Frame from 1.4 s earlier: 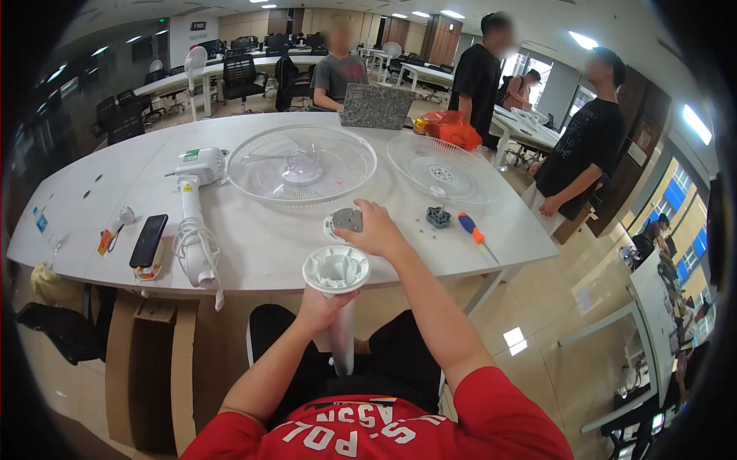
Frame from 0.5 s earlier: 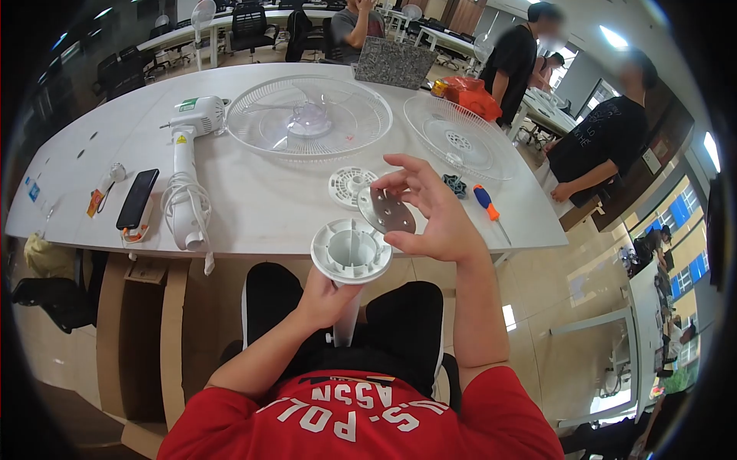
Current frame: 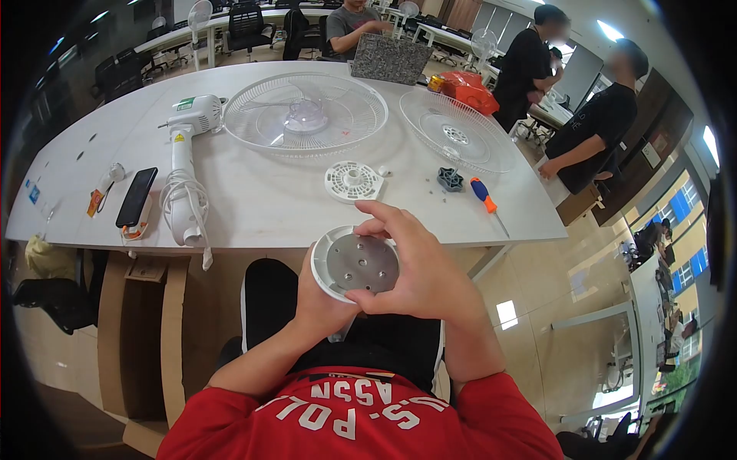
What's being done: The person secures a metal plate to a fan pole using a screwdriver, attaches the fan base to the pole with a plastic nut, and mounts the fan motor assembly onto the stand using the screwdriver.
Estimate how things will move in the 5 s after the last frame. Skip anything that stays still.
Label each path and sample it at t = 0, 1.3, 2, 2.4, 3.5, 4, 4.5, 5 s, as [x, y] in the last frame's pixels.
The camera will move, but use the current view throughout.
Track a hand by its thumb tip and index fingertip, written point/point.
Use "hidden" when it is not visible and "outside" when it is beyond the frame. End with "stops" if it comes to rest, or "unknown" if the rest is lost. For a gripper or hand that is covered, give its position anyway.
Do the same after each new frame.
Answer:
white fan pole with flared end: [341, 292] [346, 310] [367, 289] [401, 290] [393, 317] stops
round metal plate: [362, 263] [365, 282] [375, 255] [411, 259] [410, 281] [407, 280] [406, 284] [407, 287]
blue and orange screwdriver: [488, 202] [488, 202] [488, 202] [487, 196] [472, 199] [470, 205] [483, 202] [425, 261]
left hand: [377, 293]/[348, 241] [387, 310]/[360, 255] [393, 287]/[360, 233] [427, 291]/[411, 235] [408, 309]/[398, 266] [407, 308]/[392, 262] [408, 310]/[382, 250] [411, 310]/[385, 246]
right hand: [358, 298]/[362, 201] [368, 314]/[362, 218] [441, 218]/[454, 191] [484, 201]/[491, 192] [463, 201]/[477, 171] [456, 213]/[470, 174] [464, 205]/[479, 163] [427, 279]/[426, 258]

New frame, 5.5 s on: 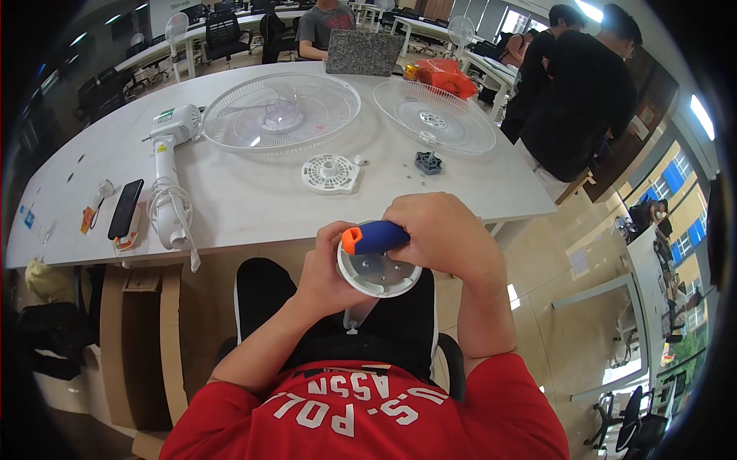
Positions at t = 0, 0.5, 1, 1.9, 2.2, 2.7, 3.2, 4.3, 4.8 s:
white fan pole with flared end: [366, 296] [366, 296] [366, 298] [371, 291] [375, 283] [371, 300] [372, 338] [406, 367] [401, 371]
round metal plate: [379, 263] [381, 271] [382, 272] [382, 277] [382, 269] [387, 288] [385, 322] [428, 355] [419, 353]
blue and orange screwdriver: [389, 237] [384, 244] [389, 243] [396, 248] [403, 248] [387, 251] [384, 306] [445, 324] [441, 321]
left hand: [387, 285]/[350, 223] [380, 287]/[359, 234] [383, 290]/[367, 248] [385, 293]/[360, 239] [390, 287]/[367, 240] [387, 295]/[363, 242] [387, 319]/[362, 274] [401, 354]/[432, 286] [408, 313]/[410, 310]
right hand: [397, 249]/[398, 229] [388, 256]/[385, 236] [396, 259]/[387, 235] [386, 261]/[388, 240] [379, 253]/[384, 237] [378, 269]/[367, 236] [380, 316]/[376, 292] [435, 334]/[445, 319] [427, 332]/[428, 297]

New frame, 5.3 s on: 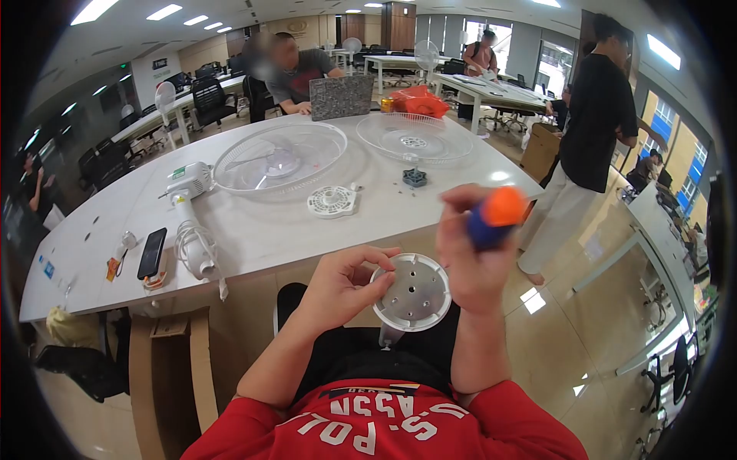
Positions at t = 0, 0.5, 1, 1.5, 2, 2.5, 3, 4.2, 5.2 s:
white fan pole with flared end: [398, 324] [395, 337] [393, 350] [390, 358] [388, 366] [388, 361] [393, 371] [396, 367] [397, 364]
round metal plate: [411, 290] [411, 306] [409, 319] [406, 326] [404, 335] [403, 329] [413, 337] [415, 336] [416, 329]
blue and orange screwdriver: [484, 228] [454, 238] [442, 249] [432, 266] [383, 277] [393, 254] [440, 238] [406, 273] [414, 267]
left hand: [389, 280]/[390, 271] [389, 290]/[396, 279] [387, 303]/[389, 292] [384, 313]/[385, 298] [383, 321]/[381, 309] [389, 307]/[380, 298] [398, 315]/[388, 306] stops
right hand: [438, 218]/[444, 206] [431, 227]/[430, 222] [401, 238]/[411, 237] [397, 272]/[397, 244] [394, 303]/[363, 239] [423, 254]/[398, 178] [508, 242]/[416, 165] [421, 268]/[389, 167] [440, 251]/[418, 155]

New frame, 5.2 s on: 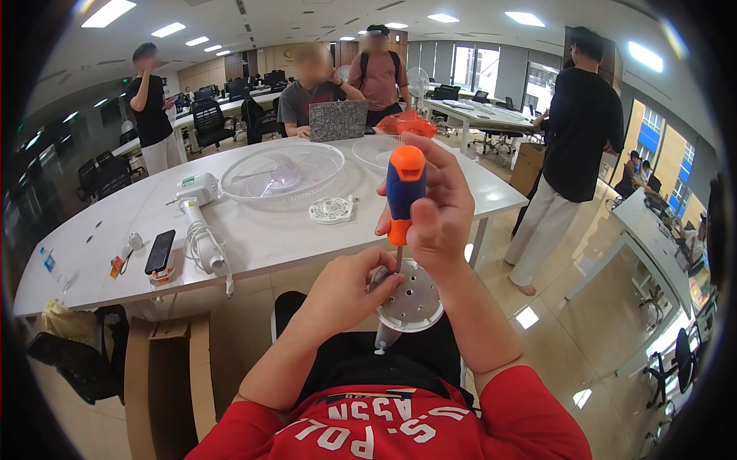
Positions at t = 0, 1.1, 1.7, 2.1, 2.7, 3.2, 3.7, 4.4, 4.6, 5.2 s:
blue and orange screwdriver: [403, 205] [408, 197] [410, 200] [412, 200] [400, 200] [407, 198] [412, 196] [418, 199] [411, 201] [395, 195]
right hand: [418, 184]/[402, 135] [418, 174]/[397, 141] [399, 192]/[398, 153] [403, 189]/[406, 149] [410, 180]/[398, 148] [409, 172]/[405, 142] [435, 165]/[419, 127] [403, 172]/[418, 141] [451, 160]/[394, 137] [398, 163]/[390, 139]

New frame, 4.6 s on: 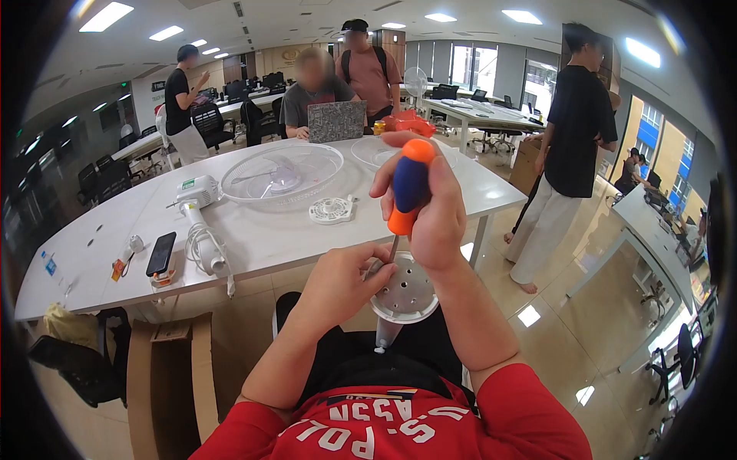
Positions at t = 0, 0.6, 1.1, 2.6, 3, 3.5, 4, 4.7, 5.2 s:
white fan pole with flared end: [391, 321] [390, 318] [390, 314] [390, 307] stops
round metal plate: [404, 285] [401, 282] [398, 284] [396, 273] [386, 283] [383, 281] [387, 277] stops
blue and orange screwdriver: [407, 198] [391, 192] [384, 190] [377, 182] [331, 196] [349, 193] [376, 177] [386, 178] [385, 175]
left hand: [389, 269]/[386, 260] [386, 265]/[385, 260] [391, 257]/[381, 253] [390, 253]/[379, 251] [381, 257]/[371, 246] [375, 260]/[367, 248] [381, 252]/[370, 249] stops
right hand: [444, 156]/[389, 135] [393, 161]/[385, 138] [366, 172]/[383, 143] [349, 167]/[361, 140] [309, 196]/[308, 152] [311, 189]/[329, 157] [360, 155]/[375, 130] [360, 154]/[379, 128] [360, 151]/[373, 127]

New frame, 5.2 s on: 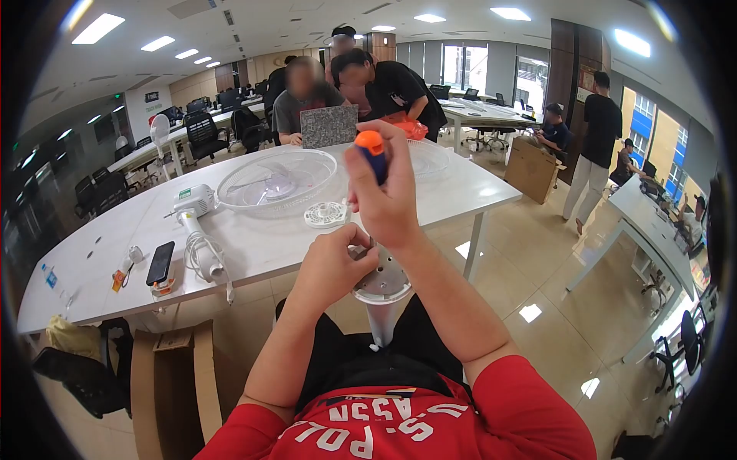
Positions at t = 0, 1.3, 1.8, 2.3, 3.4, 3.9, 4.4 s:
white fan pole with flared end: [382, 305] [383, 306] [379, 311] [383, 309] [394, 301] [393, 293] [397, 294]
round metal plate: [383, 276] [385, 276] [376, 277] [382, 274] [398, 265] [397, 256] [403, 258]
blue and orange screwdriver: [373, 177] [365, 189] [373, 186] [399, 180] [408, 184] [407, 178] [408, 176]
left hand: [376, 254]/[365, 252] [377, 255]/[366, 251] [375, 260]/[353, 233] [395, 282]/[371, 228] [408, 270]/[386, 238] [412, 280]/[389, 227] [401, 262]/[390, 227]
right hand: [348, 155]/[360, 130] [361, 153]/[359, 129] [351, 158]/[373, 131] [381, 146]/[406, 124] [384, 155]/[413, 129] [405, 141]/[401, 126] [416, 134]/[412, 121]

